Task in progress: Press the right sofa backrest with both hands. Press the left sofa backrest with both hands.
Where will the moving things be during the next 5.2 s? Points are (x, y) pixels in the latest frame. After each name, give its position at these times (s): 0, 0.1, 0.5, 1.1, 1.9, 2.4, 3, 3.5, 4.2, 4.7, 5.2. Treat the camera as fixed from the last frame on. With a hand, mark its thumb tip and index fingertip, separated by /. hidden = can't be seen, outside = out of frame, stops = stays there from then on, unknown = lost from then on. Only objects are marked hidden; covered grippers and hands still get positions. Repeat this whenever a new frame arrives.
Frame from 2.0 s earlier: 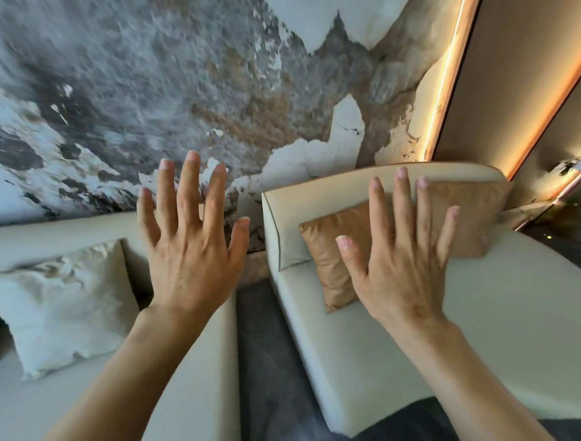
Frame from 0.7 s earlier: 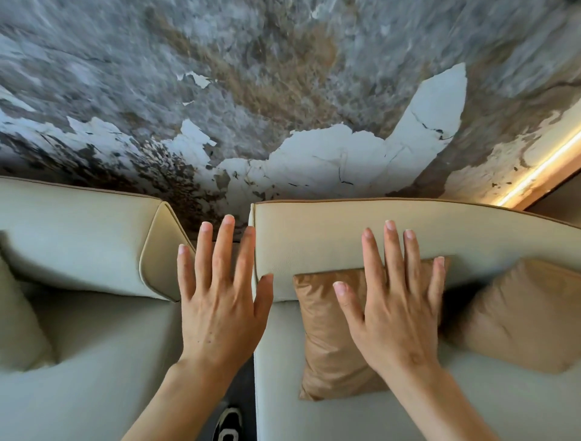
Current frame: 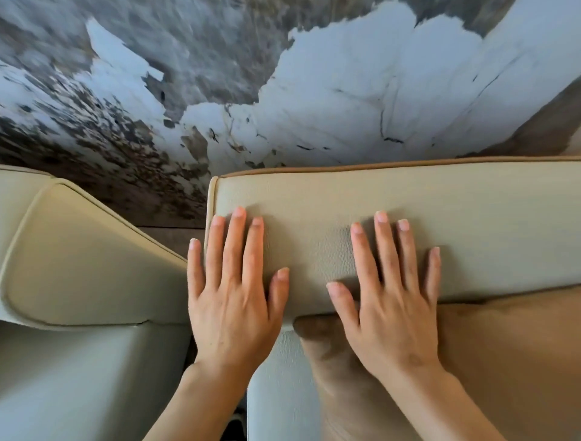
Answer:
cream chaise sofa with rounded end: (463, 255) (448, 243) (438, 202) (449, 144) (461, 144) (427, 311) stops
left hand: (272, 261)/(245, 217) (271, 259)/(245, 215) (272, 225)/(254, 184) (290, 150)/(272, 114) (296, 137)/(278, 102) (201, 157)/(176, 88) unknown
right hand: (334, 274)/(363, 220) (332, 272)/(360, 218) (334, 238)/(361, 190) (343, 171)/(374, 127) (346, 157)/(375, 117) (365, 137)/(423, 62) unknown

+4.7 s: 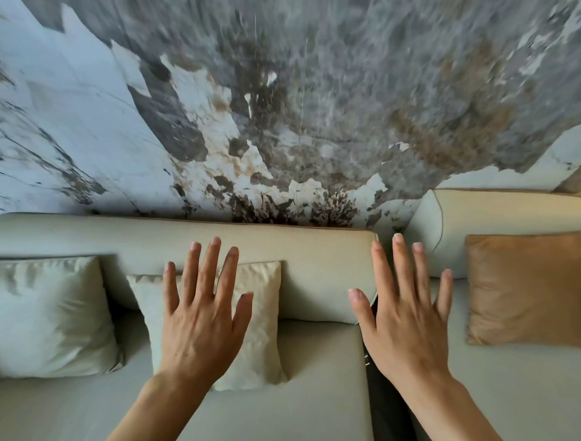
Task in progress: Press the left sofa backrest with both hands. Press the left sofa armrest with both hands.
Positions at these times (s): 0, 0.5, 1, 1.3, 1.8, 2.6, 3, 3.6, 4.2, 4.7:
cream sofa with curved armrest: (141, 364) (141, 364) (289, 318) (291, 303) (292, 289) (290, 285) (169, 363) stops
left hand: (245, 293)/(227, 251) (280, 278)/(269, 256) (279, 262)/(273, 241) (281, 246)/(274, 227) (282, 228)/(273, 211) (283, 224)/(274, 208) (293, 235)/(280, 215) (206, 268)/(158, 192) unknown
right hand: (357, 285)/(382, 242) (329, 288)/(342, 265) (319, 266)/(331, 247) (319, 248)/(329, 230) (317, 227)/(326, 210) (315, 223)/(323, 206) (325, 238)/(334, 215) (355, 234)/(395, 154) unknown

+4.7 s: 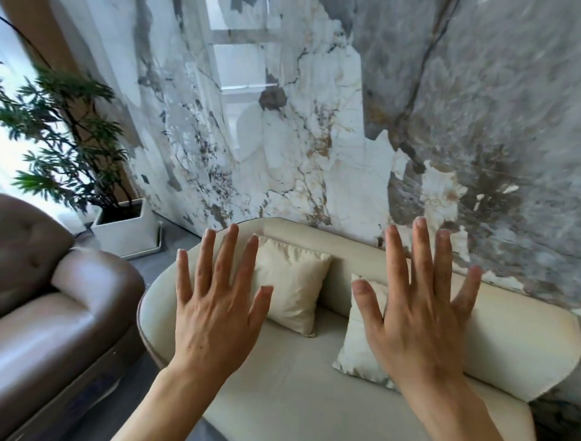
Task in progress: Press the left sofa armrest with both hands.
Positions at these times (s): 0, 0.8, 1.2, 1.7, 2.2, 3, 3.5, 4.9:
cream sofa with curved armrest: (313, 359) (313, 359) (313, 359) (313, 359) (313, 359) (316, 271) (317, 259) (289, 326)
left hand: (256, 284)/(241, 239) (87, 229)/(84, 198) (137, 202)/(137, 179) (196, 195)/(199, 179) (245, 219)/(249, 210) (277, 234)/(280, 223) (283, 228)/(286, 218) (230, 170)/(233, 155)
right hand: (353, 273)/(389, 226) (134, 220)/(165, 187) (177, 200)/(204, 176) (214, 193)/(234, 180) (259, 219)/(274, 210) (289, 240)/(302, 231) (295, 233)/(307, 225) (245, 166)/(266, 154)

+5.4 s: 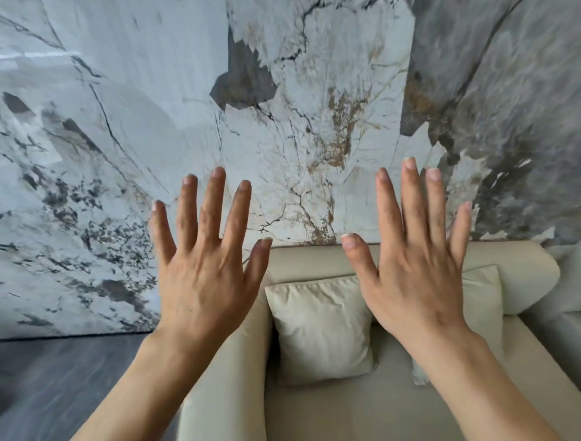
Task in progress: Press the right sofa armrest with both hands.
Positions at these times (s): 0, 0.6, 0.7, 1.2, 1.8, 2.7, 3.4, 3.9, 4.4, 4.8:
cream sofa with curved armrest: (390, 382) (390, 382) (390, 382) (390, 382) (390, 382) (390, 382) (390, 382) (305, 383) (335, 380) (364, 378)
left hand: (255, 235)/(231, 181) (222, 239)/(199, 182) (226, 234)/(203, 177) (203, 191)/(200, 148) (237, 213)/(249, 172) (187, 204)/(212, 180) (206, 318)/(229, 310) (227, 325)/(244, 321) (252, 324)/(268, 321) (282, 322)/(296, 319)
right hand: (346, 229)/(383, 171) (324, 241)/(371, 182) (325, 241)/(373, 182) (258, 207)/(312, 166) (271, 245)/(343, 226) (155, 221)/(179, 224) (188, 356)/(211, 378) (217, 370)/(237, 383) (246, 369)/(266, 382) (280, 366)/(300, 379)

